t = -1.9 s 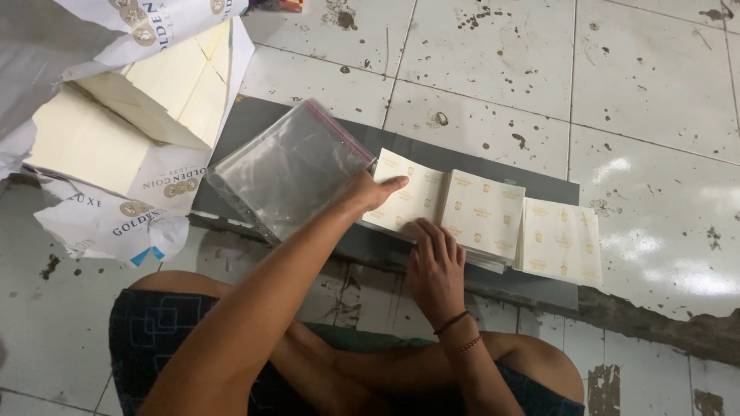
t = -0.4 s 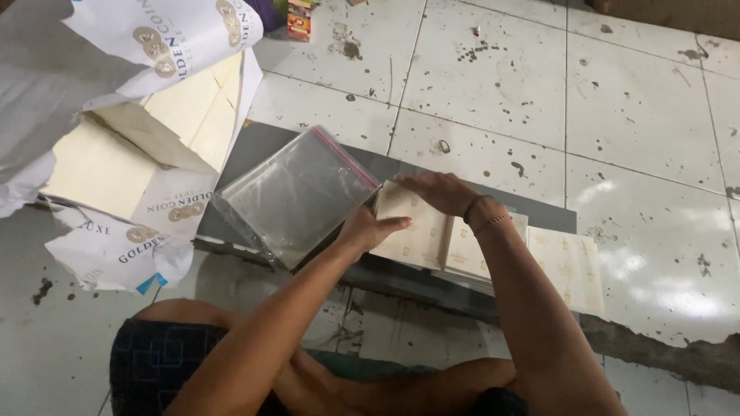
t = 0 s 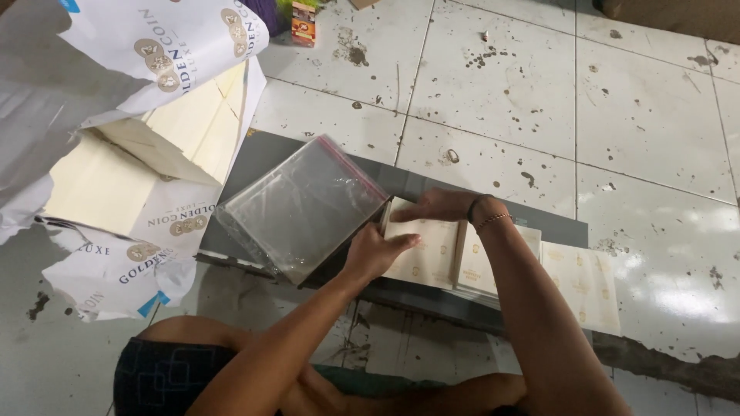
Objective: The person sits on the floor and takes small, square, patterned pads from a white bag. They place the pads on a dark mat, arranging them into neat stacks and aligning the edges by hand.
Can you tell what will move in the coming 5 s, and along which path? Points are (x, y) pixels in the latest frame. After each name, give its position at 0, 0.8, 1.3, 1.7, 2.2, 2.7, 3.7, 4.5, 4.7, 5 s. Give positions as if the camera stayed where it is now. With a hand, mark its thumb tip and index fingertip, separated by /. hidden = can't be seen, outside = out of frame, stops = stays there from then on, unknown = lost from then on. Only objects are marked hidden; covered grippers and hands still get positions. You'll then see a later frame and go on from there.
stack of square patterned pads: (421, 244) (412, 250) (385, 246) (402, 245) (404, 260) (405, 249) (406, 244) stops
left hand: (416, 245)/(396, 247) (410, 263)/(362, 210) (394, 274)/(372, 220) (408, 266)/(380, 212) (403, 282)/(377, 221) (409, 281)/(381, 215) (411, 270)/(384, 218) (411, 269)/(384, 223) stops
right hand: (388, 218)/(433, 217) (397, 258)/(407, 222) (381, 277)/(393, 222) (433, 241)/(459, 200) (463, 250)/(451, 215) (468, 240)/(445, 202) (406, 276)/(426, 226) (405, 281)/(424, 222) (407, 277)/(422, 227) (403, 276)/(423, 229)

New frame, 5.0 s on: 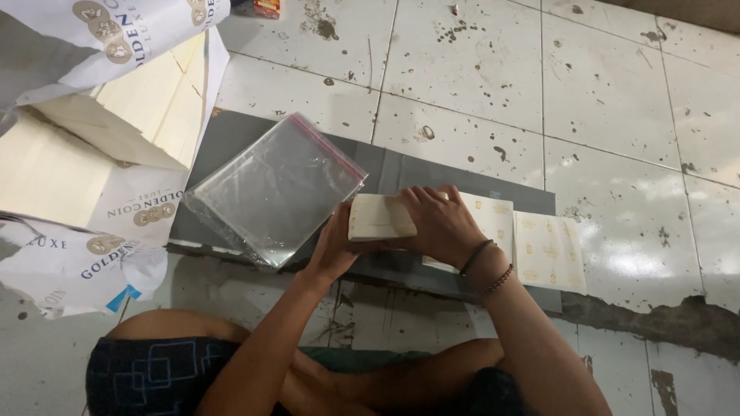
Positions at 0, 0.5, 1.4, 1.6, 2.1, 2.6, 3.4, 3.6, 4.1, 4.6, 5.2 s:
stack of square patterned pads: (387, 218) (392, 229) (385, 228) (389, 229) (396, 233) stops
stack of square patterned pads: (488, 229) (488, 229) (488, 229) (488, 229) (488, 229) (488, 229) (483, 234) (483, 235) (487, 243) stops
left hand: (392, 243)/(362, 204) (404, 221)/(375, 218) (391, 223)/(354, 229) (400, 219)/(362, 235) (415, 235)/(359, 243) (394, 216)/(348, 230) (473, 260)/(460, 270) (469, 256)/(467, 272) (473, 264)/(465, 271) (471, 264)/(462, 269) (470, 264)/(462, 275)
right hand: (385, 252)/(402, 205) (395, 202)/(405, 189) (474, 200)/(477, 177) (511, 255)/(517, 236) (494, 302)/(496, 286) (562, 295)/(559, 283) (460, 200)/(487, 215) (455, 207)/(493, 210) (469, 226)/(471, 206) stops

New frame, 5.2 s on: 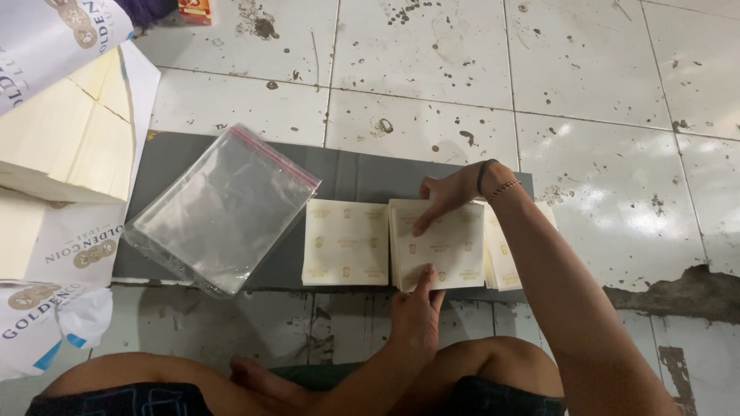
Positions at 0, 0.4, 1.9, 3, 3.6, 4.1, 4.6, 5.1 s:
stack of square patterned pads: (437, 244) (438, 244) (425, 155) (413, 165) (415, 165) (415, 156) (407, 166) (397, 147)
left hand: (428, 267)/(425, 278) (428, 266)/(425, 277) (407, 191)/(361, 102) (401, 199)/(396, 139) (404, 195)/(389, 135) (397, 190)/(391, 127) (390, 197)/(371, 145) (392, 129)/(364, 148)
right hand: (414, 235)/(429, 203) (416, 235)/(431, 200) (410, 191)/(429, 120) (424, 180)/(420, 127) (474, 122)/(451, 114) (422, 191)/(464, 105) (414, 202)/(426, 153) (409, 122)/(411, 137)

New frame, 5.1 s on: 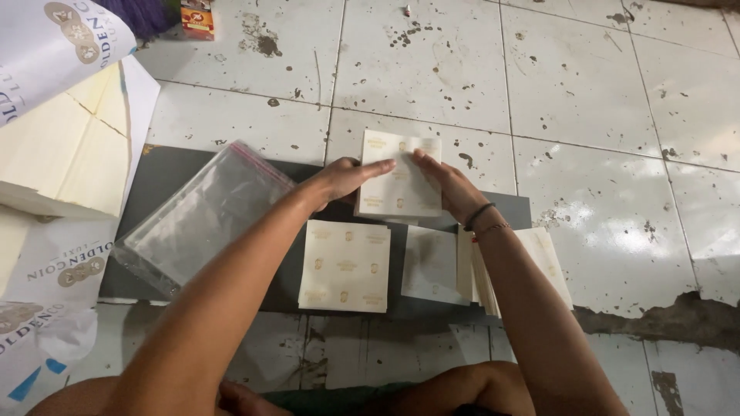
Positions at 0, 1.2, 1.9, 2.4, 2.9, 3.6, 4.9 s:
stack of square patterned pads: (345, 266) (345, 266) (345, 266) (338, 268) (330, 265) (363, 260) (363, 261)
left hand: (397, 159)/(366, 174) (384, 164)/(351, 166) (308, 259)/(291, 248) (303, 271)/(294, 260) (310, 283)/(294, 264) (339, 280)/(329, 258) (523, 255)/(471, 259)
right hand: (413, 151)/(412, 163) (441, 186)/(422, 174) (395, 259)/(401, 247) (366, 267)/(366, 261) (349, 268)/(358, 259) (389, 258)/(390, 262) (547, 247)/(527, 267)

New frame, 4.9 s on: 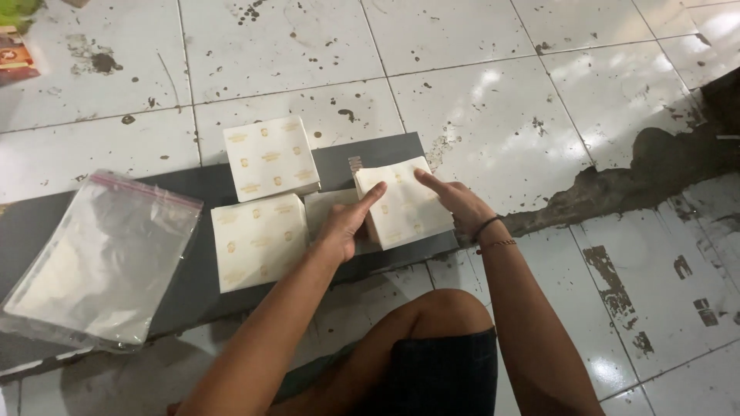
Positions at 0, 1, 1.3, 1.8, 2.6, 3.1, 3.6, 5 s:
stack of square patterned pads: (405, 202) (406, 198) (405, 195) (418, 196) (420, 198) (421, 201) (429, 203) (409, 191)
left hand: (389, 184)/(365, 205) (392, 183)/(356, 204) (386, 182)/(353, 206) (379, 165)/(367, 195) (359, 167)/(357, 188) (372, 152)/(365, 186) (431, 212)/(387, 179) (409, 225)/(364, 167)
right hand: (423, 170)/(427, 196) (422, 165)/(428, 191) (418, 167)/(422, 188) (420, 175)/(424, 193) (424, 183)/(424, 195) (429, 185)/(424, 199) (431, 220)/(429, 188) (417, 222)/(425, 160)

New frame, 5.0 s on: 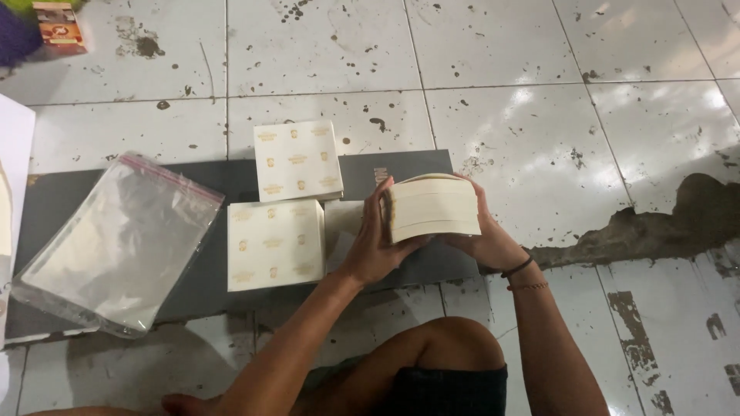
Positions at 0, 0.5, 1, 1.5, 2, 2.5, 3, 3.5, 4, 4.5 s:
stack of square patterned pads: (297, 161) (297, 161) (297, 161) (297, 161) (297, 161) (297, 161) (297, 161) (297, 161) (298, 159) (273, 166)
stack of square patterned pads: (432, 209) (431, 204) (436, 186) (404, 159) (385, 156) (380, 160) (376, 159) (373, 159) (372, 156) (357, 158)
left hand: (428, 244)/(389, 179) (427, 236)/(380, 174) (433, 197)/(392, 175) (389, 161)/(367, 173) (407, 241)/(371, 216) (397, 240)/(361, 216) (381, 227)/(338, 205) (337, 192)/(322, 159) (290, 167)/(250, 142) (244, 218)/(238, 190)
right hand: (437, 242)/(453, 179) (430, 249)/(433, 200) (442, 187)/(443, 156) (410, 141)/(409, 154) (388, 136)/(397, 153) (386, 145)/(405, 163) (389, 147)/(405, 162) (398, 150)/(410, 158) (391, 161)/(406, 143) (349, 178)/(340, 160)

